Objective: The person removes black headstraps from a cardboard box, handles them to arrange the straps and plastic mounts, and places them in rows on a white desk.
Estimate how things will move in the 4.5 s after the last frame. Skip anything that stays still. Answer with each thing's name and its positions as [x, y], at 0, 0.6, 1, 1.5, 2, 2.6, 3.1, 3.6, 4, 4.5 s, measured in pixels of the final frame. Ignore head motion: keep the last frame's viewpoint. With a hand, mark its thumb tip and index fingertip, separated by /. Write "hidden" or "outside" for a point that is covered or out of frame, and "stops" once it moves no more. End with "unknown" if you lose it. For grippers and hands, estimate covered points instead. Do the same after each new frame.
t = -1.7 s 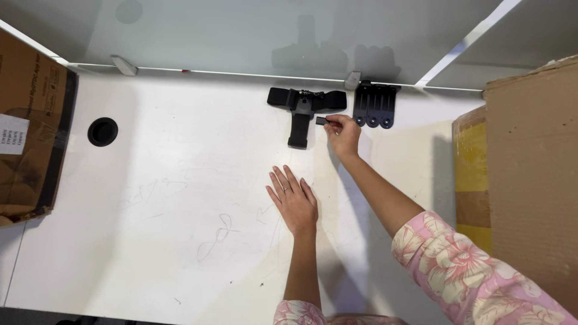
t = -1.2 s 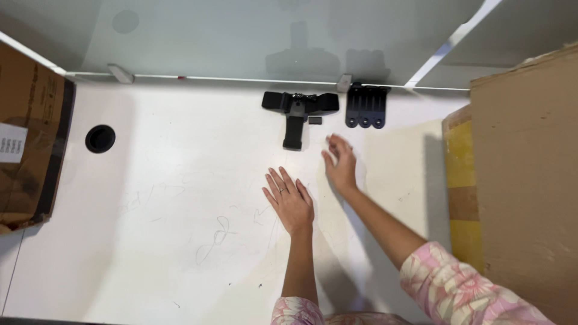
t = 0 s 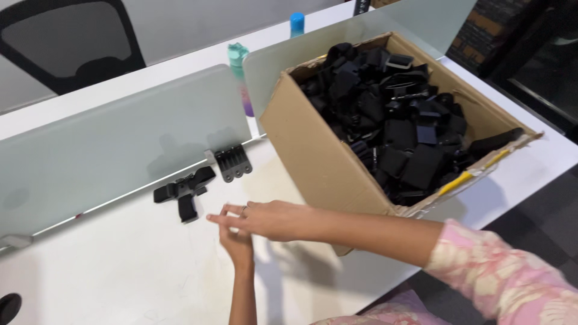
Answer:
black headstrap with plastic mount: hidden [394, 97] [401, 86] [410, 86] [410, 77] [401, 67] [394, 66] [384, 74] [369, 81] [296, 133]
left hand: [244, 216]/[226, 207] [382, 93]/[368, 76] [388, 93]/[384, 78] [404, 96]/[397, 77] [413, 95]/[394, 80] [397, 83]/[378, 65] [392, 89]/[373, 59] [371, 81]/[364, 75] [334, 84]/[342, 87] [254, 120]/[281, 123]
right hand: [258, 220]/[213, 217] [407, 72]/[418, 34] [412, 89]/[417, 69] [426, 76]/[429, 70] [425, 87]/[445, 74] [437, 75]/[450, 62] [415, 90]/[415, 76] [412, 98]/[411, 76] [405, 98]/[422, 59] [336, 145]/[330, 90]

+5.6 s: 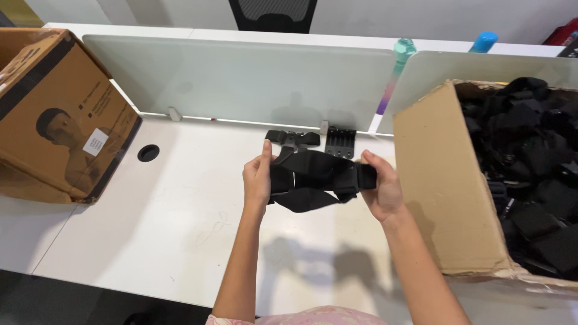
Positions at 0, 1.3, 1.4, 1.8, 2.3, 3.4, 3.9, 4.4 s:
black headstrap with plastic mount: [314, 179] [294, 186] [294, 186] [296, 186] [311, 178] [306, 181] [301, 180] [301, 173]
left hand: [266, 144]/[280, 167] [279, 149]/[275, 165] [279, 149]/[275, 165] [287, 161]/[282, 163] [298, 162]/[293, 160] [303, 165]/[309, 157] [302, 170]/[304, 163] [305, 167]/[307, 160]
right hand: [365, 156]/[363, 168] [326, 163]/[323, 175] [326, 163]/[322, 174] [328, 164]/[319, 176] [324, 168]/[320, 174] [321, 168]/[318, 175] [321, 168]/[319, 174] [312, 170]/[314, 165]

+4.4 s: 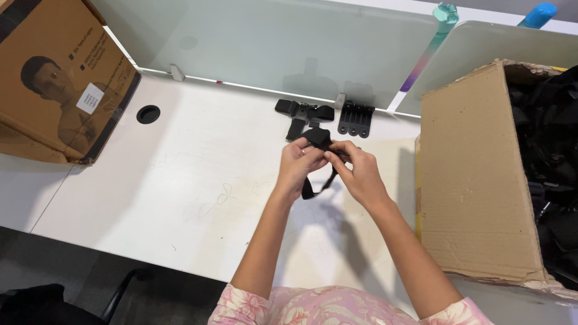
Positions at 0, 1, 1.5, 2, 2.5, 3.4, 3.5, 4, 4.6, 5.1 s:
black headstrap with plastic mount: [317, 155] [323, 164] [321, 163] [313, 155] [313, 153] [324, 166] [323, 167] [329, 173] [308, 182] [296, 178]
left hand: [323, 149]/[325, 140] [322, 164]/[322, 153] [320, 158]/[317, 146] [322, 161]/[312, 141] [319, 158]/[307, 137] [310, 167]/[312, 163] [311, 166]/[313, 162] [310, 161]/[323, 165] [309, 162]/[313, 159] [284, 154]/[286, 153]
right hand: [331, 154]/[333, 147] [347, 142]/[342, 145] [336, 152]/[337, 158] [329, 156]/[334, 150] [324, 159]/[329, 161] [330, 154]/[326, 153] [330, 155]/[325, 150] [335, 148]/[329, 146] [336, 150]/[325, 169] [318, 171]/[313, 166]

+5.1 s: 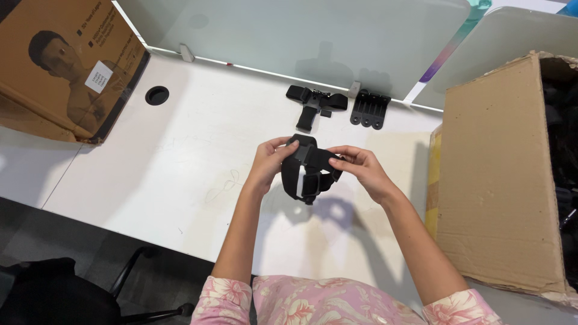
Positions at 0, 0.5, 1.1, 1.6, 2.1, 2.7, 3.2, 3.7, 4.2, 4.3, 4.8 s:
black headstrap with plastic mount: [308, 168] [343, 175] [343, 174] [338, 173] [331, 162] [321, 161] [286, 149] [286, 139] [276, 115] [278, 111] [291, 128]
left hand: [297, 143]/[298, 141] [320, 164]/[319, 158] [332, 179]/[338, 166] [334, 181]/[339, 168] [332, 165]/[329, 149] [311, 157]/[311, 142] [267, 147]/[270, 143] [252, 130]/[271, 137] [269, 113]/[258, 92] [276, 111]/[262, 87] [292, 123]/[288, 95]
right hand: [332, 162]/[326, 156] [349, 141]/[349, 140] [352, 138]/[344, 137] [333, 148]/[333, 138] [342, 162]/[350, 156] [326, 153]/[324, 159] [309, 132]/[303, 139] [307, 136]/[297, 141] [302, 159]/[301, 162] [311, 144]/[312, 146] [301, 126]/[296, 124]

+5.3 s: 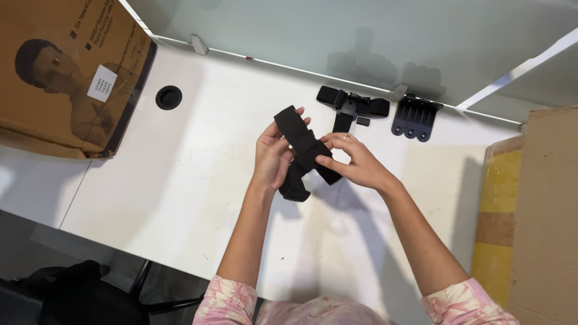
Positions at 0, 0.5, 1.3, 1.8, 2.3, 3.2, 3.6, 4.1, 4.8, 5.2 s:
black headstrap with plastic mount: [303, 153] [298, 135] [305, 118] [306, 120] [301, 112] [294, 90] [294, 88] [293, 84] [279, 75] [286, 83]
left hand: [294, 134]/[298, 113] [272, 124]/[295, 117] [304, 126]/[298, 109] [304, 117]/[286, 105] [303, 123]/[292, 114] [308, 108]/[316, 101] [288, 116]/[290, 97] [287, 103]/[287, 86] [279, 96]/[275, 79] [292, 117]/[279, 78]
right hand: [318, 160]/[321, 156] [309, 138]/[317, 131] [319, 132]/[326, 119] [319, 132]/[328, 119] [325, 112]/[313, 119] [327, 128]/[329, 120] [323, 141]/[326, 126] [319, 144]/[325, 121] [319, 148]/[326, 126] [319, 148]/[336, 116]

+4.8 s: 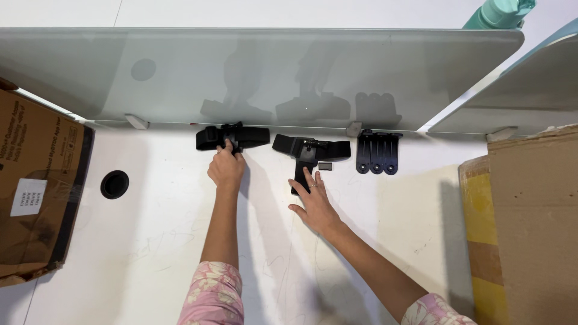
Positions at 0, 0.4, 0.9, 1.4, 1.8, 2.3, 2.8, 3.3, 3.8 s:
black headstrap with plastic mount: [231, 137] [239, 146] [237, 152] stops
left hand: [237, 158]/[228, 141] [254, 178]/[231, 142] [288, 230]/[263, 210] [320, 270]/[295, 244] [322, 268]/[298, 242] [331, 263]/[310, 248] outside outside outside
right hand: [289, 209]/[291, 182] [288, 210]/[297, 172] [310, 245]/[326, 207] [334, 281]/[334, 248] [352, 299]/[345, 266] outside outside outside outside

